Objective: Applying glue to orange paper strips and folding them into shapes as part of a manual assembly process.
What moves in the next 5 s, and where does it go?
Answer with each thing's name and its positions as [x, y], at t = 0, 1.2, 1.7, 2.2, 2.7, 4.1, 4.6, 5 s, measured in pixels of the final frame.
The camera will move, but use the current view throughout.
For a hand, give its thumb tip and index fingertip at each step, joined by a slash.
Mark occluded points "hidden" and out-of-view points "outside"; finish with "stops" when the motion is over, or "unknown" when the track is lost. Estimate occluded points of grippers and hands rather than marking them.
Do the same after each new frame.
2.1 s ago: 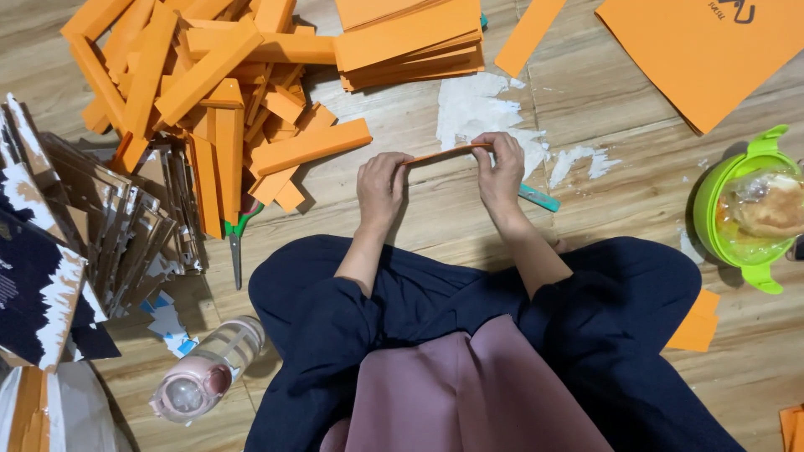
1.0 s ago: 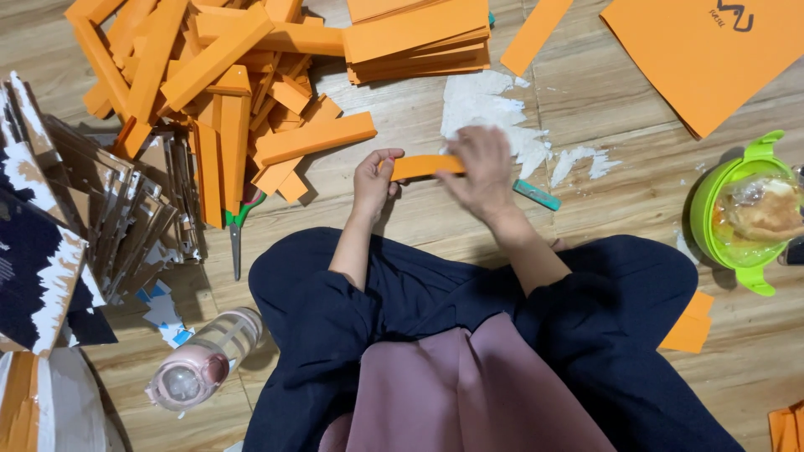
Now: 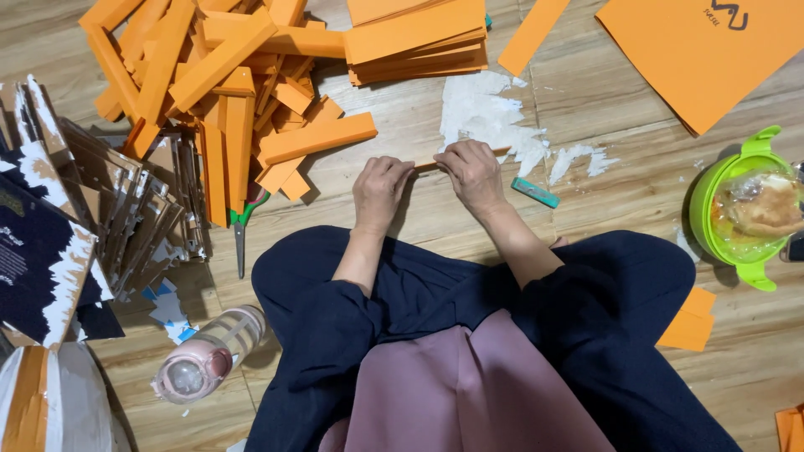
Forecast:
left hand: [411, 168]/[411, 167] [410, 167]/[407, 170] [410, 170]/[391, 159] [440, 175]/[448, 152] [437, 160]/[431, 165] [459, 152]/[449, 154] stops
right hand: [435, 159]/[439, 158] [436, 163]/[442, 163] [442, 158]/[445, 158] [448, 160]/[453, 156] [453, 159]/[459, 157] [473, 152]/[480, 150] [469, 147]/[477, 148] [479, 148]/[488, 147]

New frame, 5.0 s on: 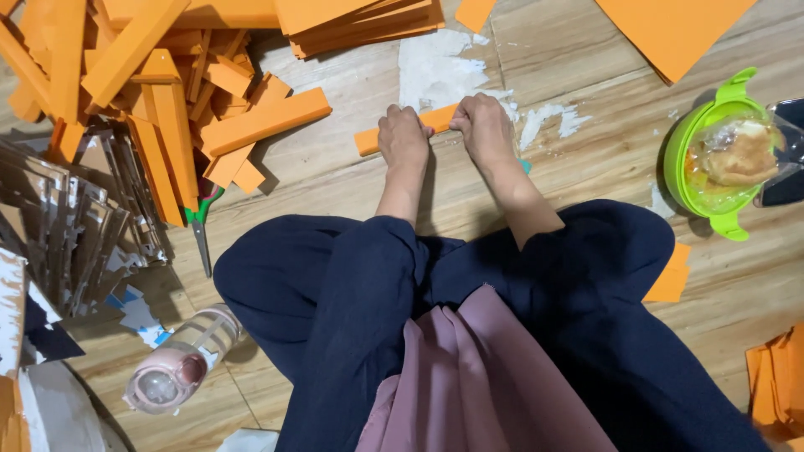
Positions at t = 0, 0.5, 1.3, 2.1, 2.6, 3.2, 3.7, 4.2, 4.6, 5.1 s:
orange paper strip: [413, 128] [414, 133] [414, 128] [408, 136] [402, 139] [391, 134] [400, 133] stops
small teal rectangular tool: [524, 166] [524, 166] [524, 166] [524, 166] [524, 166] [524, 166] [455, 162] [412, 151] [387, 82] [383, 81]
left hand: [430, 129]/[417, 132] [430, 133]/[417, 135] [432, 134]/[418, 132] [404, 160]/[410, 132] [384, 133]/[392, 121] [410, 152]/[403, 112] [415, 171]/[396, 105] [415, 171]/[388, 101] stops
right hand: [450, 124]/[459, 124] [458, 121]/[462, 119] [429, 180]/[437, 132] [426, 179]/[434, 133] [430, 146]/[432, 144] [418, 166]/[428, 166] [456, 161]/[457, 151] [418, 142]/[418, 138] [404, 90]/[399, 82] [394, 80]/[395, 74]

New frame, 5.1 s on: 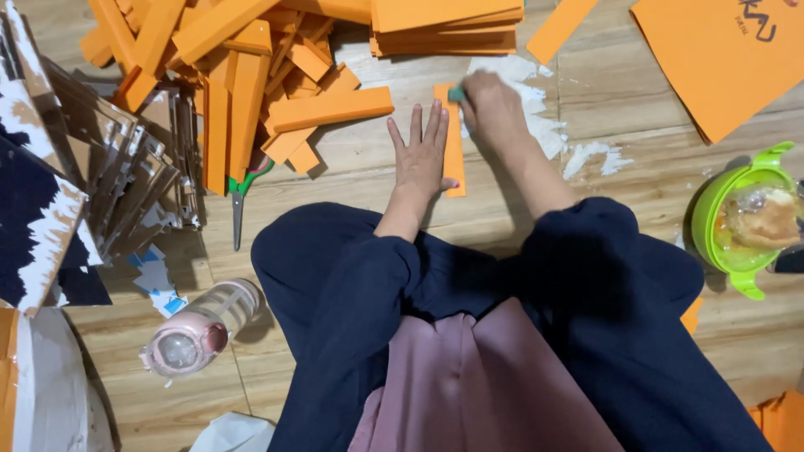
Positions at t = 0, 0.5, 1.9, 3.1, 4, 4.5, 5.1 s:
orange paper strip: [450, 139] [451, 138] [451, 134] [438, 137] [456, 192] [454, 194] [449, 192]
small teal rectangular tool: [467, 94] [480, 188] [472, 131] [502, 95] [553, 165] stops
left hand: [456, 185]/[442, 110] [453, 190]/[444, 110] [452, 183]/[446, 106] [450, 160]/[438, 121] [460, 259]/[452, 242] [430, 234]/[426, 224] [426, 234]/[423, 221]
right hand: [463, 94]/[465, 88] [478, 190]/[477, 184] [467, 125]/[468, 126] [504, 103]/[506, 95] [507, 224]/[507, 218] [514, 215]/[509, 211] [510, 211]/[507, 203]

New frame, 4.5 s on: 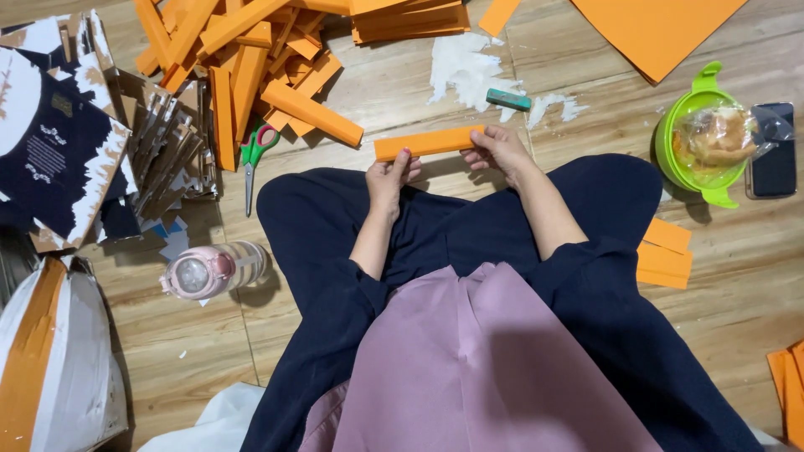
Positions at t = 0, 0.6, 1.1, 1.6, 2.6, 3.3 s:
orange paper strip: [430, 142] [427, 144] [423, 148] [421, 150] [283, 45] [232, 20]
left hand: [404, 151]/[404, 153] [401, 150]/[401, 152] [406, 151]/[404, 151] [419, 149]/[410, 133] [278, 37]/[296, 62] [372, 21]/outside
right hand: [473, 134]/[471, 138] [473, 139]/[472, 137] [458, 148]/[461, 139] [450, 157]/[453, 141] [447, 145]/[445, 155] [445, 129]/[447, 107]

